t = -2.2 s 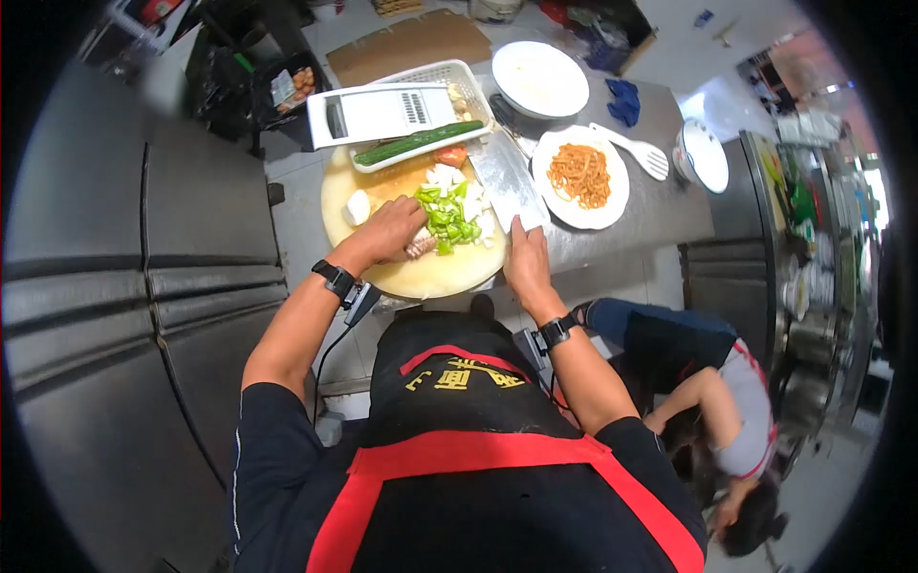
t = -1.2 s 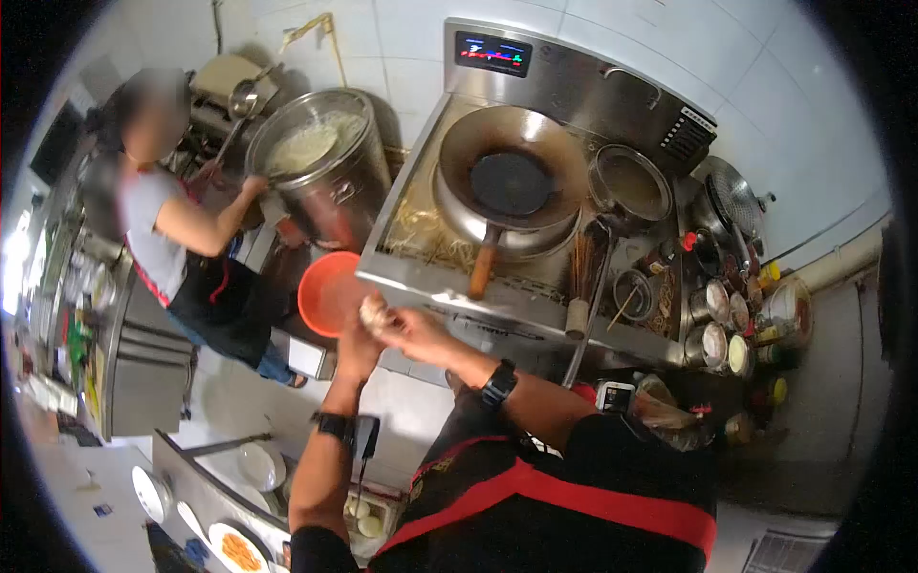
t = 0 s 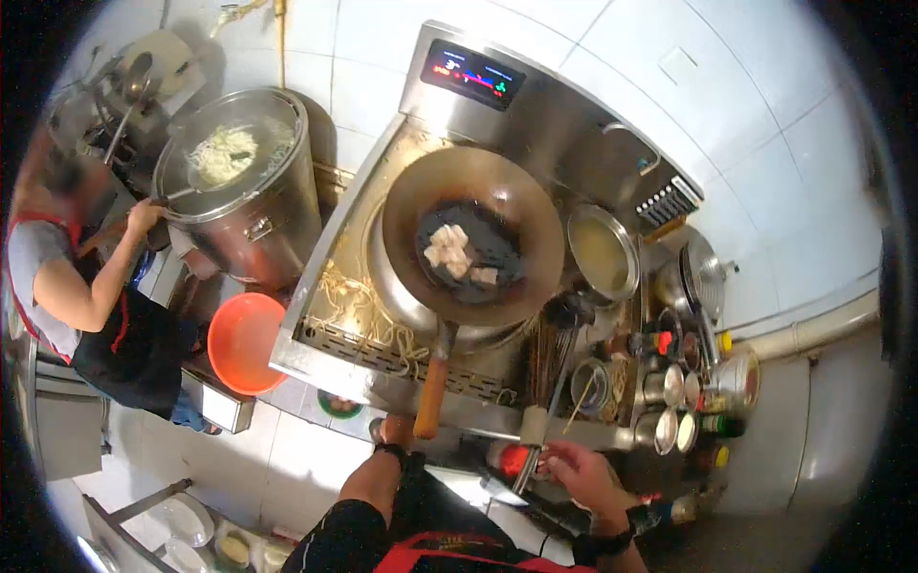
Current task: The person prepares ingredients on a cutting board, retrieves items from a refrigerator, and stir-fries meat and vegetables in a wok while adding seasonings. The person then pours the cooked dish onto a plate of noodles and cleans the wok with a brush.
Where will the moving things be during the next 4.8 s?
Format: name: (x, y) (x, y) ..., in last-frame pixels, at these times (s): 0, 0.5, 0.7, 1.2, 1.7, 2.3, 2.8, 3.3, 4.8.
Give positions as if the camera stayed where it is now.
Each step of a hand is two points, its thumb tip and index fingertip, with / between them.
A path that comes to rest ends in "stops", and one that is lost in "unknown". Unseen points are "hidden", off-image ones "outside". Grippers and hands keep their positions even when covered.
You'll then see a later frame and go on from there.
upper steel refrigerator door: hidden hidden hidden hidden hidden outside (701, 498) (703, 482) outside
left hand: (414, 421)/(410, 415) (359, 482)/(347, 467) outside outside outside unknown
right hand: (552, 458)/(550, 443) (398, 495)/(384, 477) outside outside outside unknown

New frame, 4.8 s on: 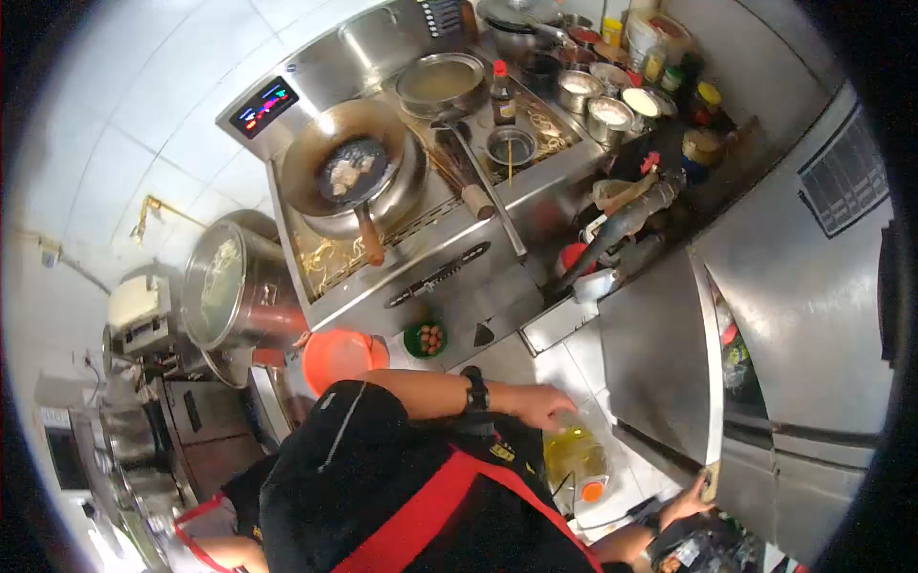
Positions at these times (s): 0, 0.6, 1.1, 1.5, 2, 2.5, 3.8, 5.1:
lower steel refrigerator door: (657, 358) (604, 311) (594, 252) (594, 252) (594, 252) (573, 285) (628, 338) (628, 338)
black wood ear mushroom pieces: hidden hidden hidden hidden hidden hidden (638, 331) outside
left hand: (555, 428)/(568, 408) (528, 394)/(537, 328) (496, 291)/(479, 293) (478, 299)/(449, 280) (468, 300)/(441, 284) (464, 287)/(438, 262) (384, 347)/(384, 326) (370, 261)/(376, 269)
right hand: (704, 469)/(713, 480) (638, 382)/(642, 381) (688, 302)/(692, 301) (696, 285)/(699, 286) (696, 296)/(698, 296) (683, 306)/(681, 303) (645, 334)/(652, 332) outside

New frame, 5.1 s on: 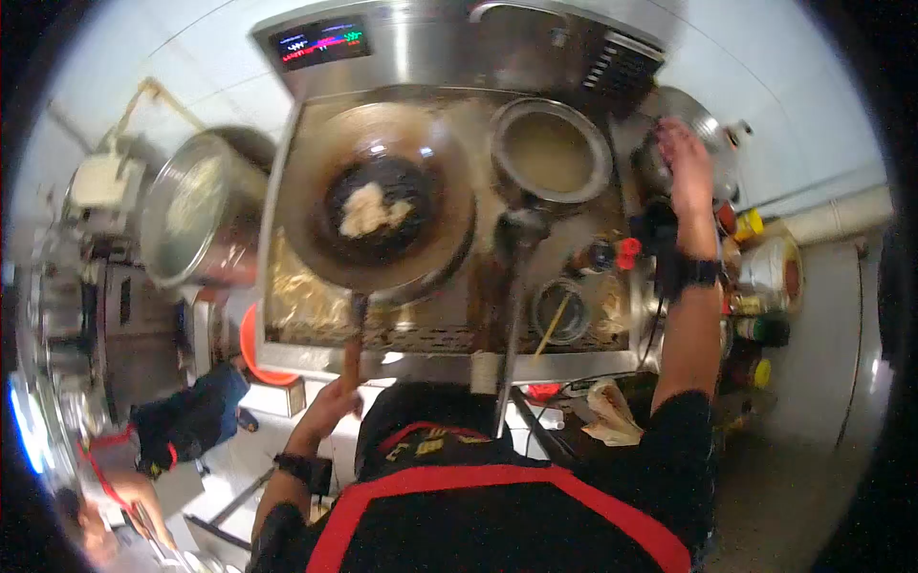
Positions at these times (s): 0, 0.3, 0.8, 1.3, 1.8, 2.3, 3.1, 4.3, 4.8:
handful of meat slices: (370, 211) (370, 211) (370, 211) (370, 211) (370, 211) (325, 245) (342, 235) (346, 239) hidden
long steel ladle: (515, 308) (515, 308) (515, 308) (528, 309) (445, 276) (387, 305) (437, 246) (425, 254) (433, 213)
left hand: (358, 388)/(360, 391) (340, 384)/(359, 395) (401, 371)/(401, 354) (416, 376)/(412, 359) (372, 412)/(381, 408) (316, 419)/(339, 404) (337, 493)/(334, 488) (353, 516)/(344, 508) (304, 557)/(298, 555)
right hand: (673, 125)/(662, 119) (414, 336)/(435, 316) (506, 403)/(529, 396) (507, 399)/(523, 399) (433, 389)/(450, 357) (389, 403)/(389, 376) (432, 345)/(444, 310) (446, 350)/(447, 315) (431, 290)/(432, 301)

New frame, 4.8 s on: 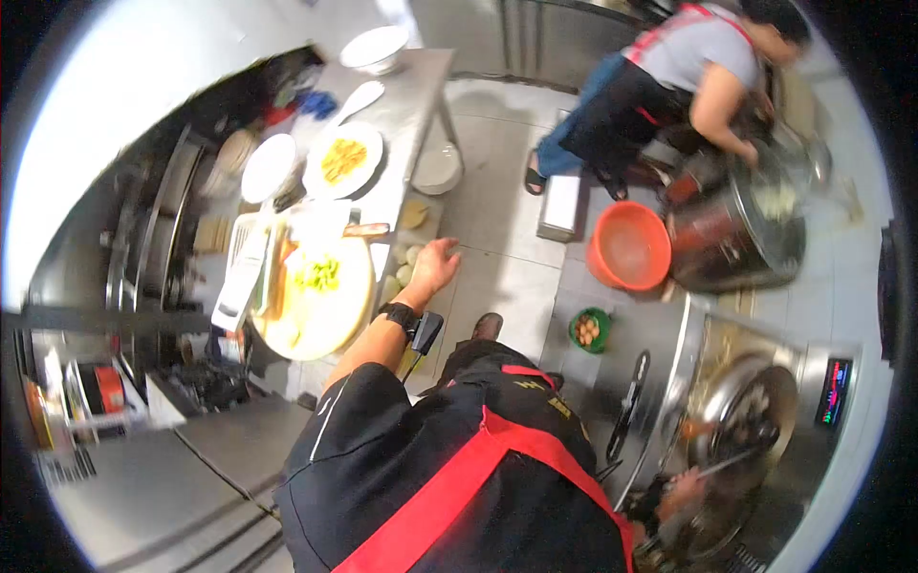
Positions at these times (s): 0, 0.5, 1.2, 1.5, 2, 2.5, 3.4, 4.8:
cleaver with wooden handle: (327, 223) (327, 223) (327, 223) (327, 223) (327, 223) (335, 214) (355, 258) (750, 461)
long steel ladle: (724, 463) (736, 448) (723, 479) (721, 475) hidden hidden hidden (703, 485)
chopped green pepper and onion: (318, 271) (314, 266) (317, 267) (318, 267) (321, 268) (337, 274) (333, 268) (761, 430)
left hand: (458, 254)/(455, 241) (319, 248)/(308, 245) (346, 252)/(328, 247) (341, 271)/(330, 264) (333, 247)/(305, 239) (310, 247)/(290, 240) (325, 252)/(309, 241) (773, 460)/(785, 448)
right hand: (699, 472)/(690, 469) (695, 460)/(709, 458) (690, 492)/(706, 496) (698, 487)/(702, 492) (477, 235)/(471, 205) (346, 223)/(350, 213) (356, 281)/(367, 292) (738, 478)/(728, 477)

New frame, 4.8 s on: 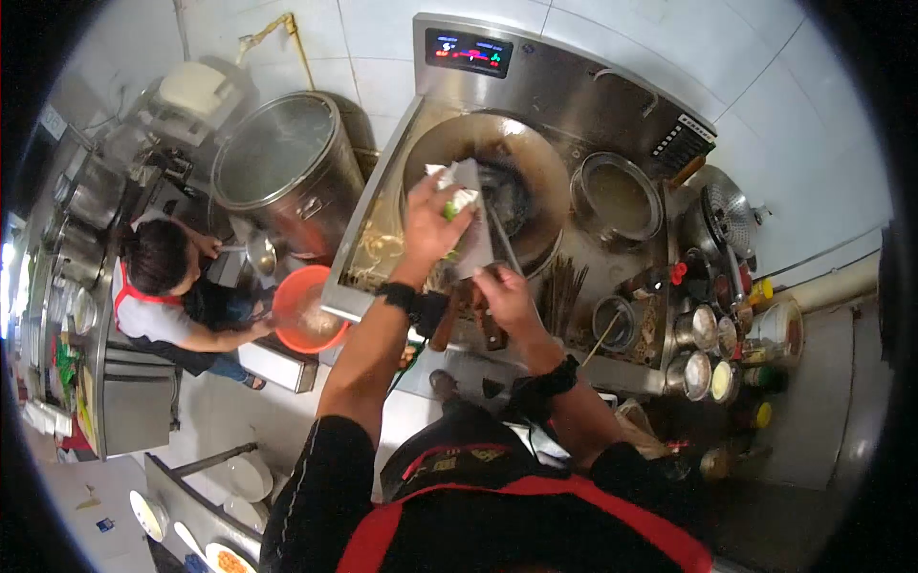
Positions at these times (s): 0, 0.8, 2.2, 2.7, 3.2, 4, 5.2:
cleaver with wooden handle: (472, 232) (289, 323) (332, 388) (566, 268) (348, 387) hidden hidden
long steel ladle: (505, 246) (505, 246) (505, 246) (505, 246) (505, 246) (496, 271) (503, 258)
chopped green pepper and onion: (456, 198) (480, 209) (480, 209) (480, 209) (480, 209) (476, 219) (483, 206)
left hand: (466, 205)/(454, 184) (261, 532)/(249, 537) (309, 371)/(282, 358) (469, 180)/(466, 174) (336, 480)/(324, 477) (313, 523)/(299, 518) (460, 298)/(465, 300)
right hand: (476, 269)/(475, 281) (336, 374)/(347, 387) (353, 416)/(364, 418) (567, 323)/(561, 330) (512, 287)/(514, 268) (519, 320)/(520, 315) (533, 328)/(530, 313)

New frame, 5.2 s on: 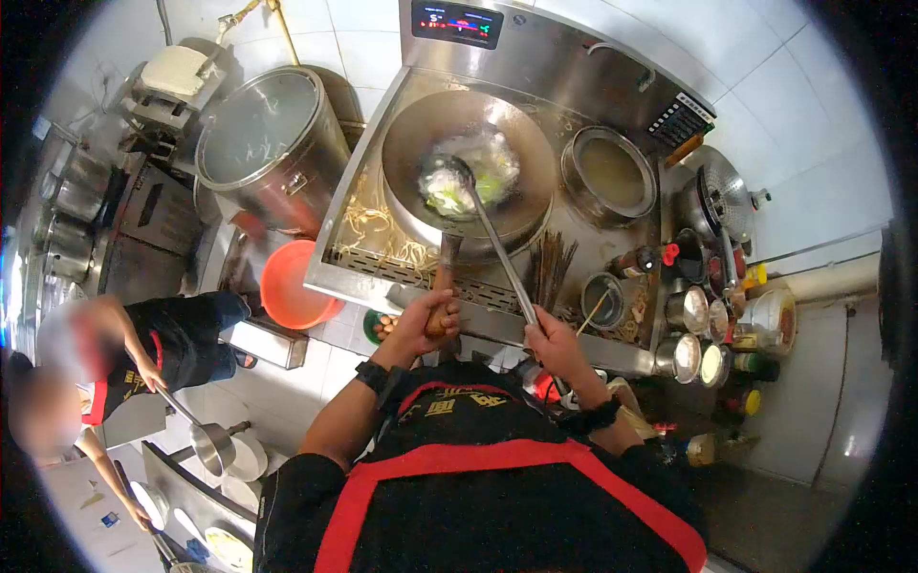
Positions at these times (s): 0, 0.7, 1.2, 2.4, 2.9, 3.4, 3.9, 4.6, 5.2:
long steel ladle: (496, 244) (521, 206) (489, 253) (479, 252) (487, 229) (485, 249) (481, 249) (492, 232) (486, 258)
chopped green pepper and onion: (473, 183) (458, 181) (455, 179) (456, 173) (446, 172) (453, 166) (454, 170) (458, 167) (447, 172)
left hand: (448, 287)/(453, 290) (449, 287)/(448, 294) (440, 284)/(439, 289) (402, 324)/(423, 330) (417, 355)/(414, 352) (360, 367)/(363, 370) (367, 361)/(371, 361) (403, 335)/(410, 340) (431, 341)/(443, 348)
right hand: (529, 321)/(526, 304) (529, 257)/(530, 260) (526, 298)/(506, 293) (499, 283)/(481, 282) (511, 323)/(516, 309) (514, 337)/(519, 318) (513, 335)/(515, 317) (511, 298)/(520, 279) (501, 281)/(491, 279)

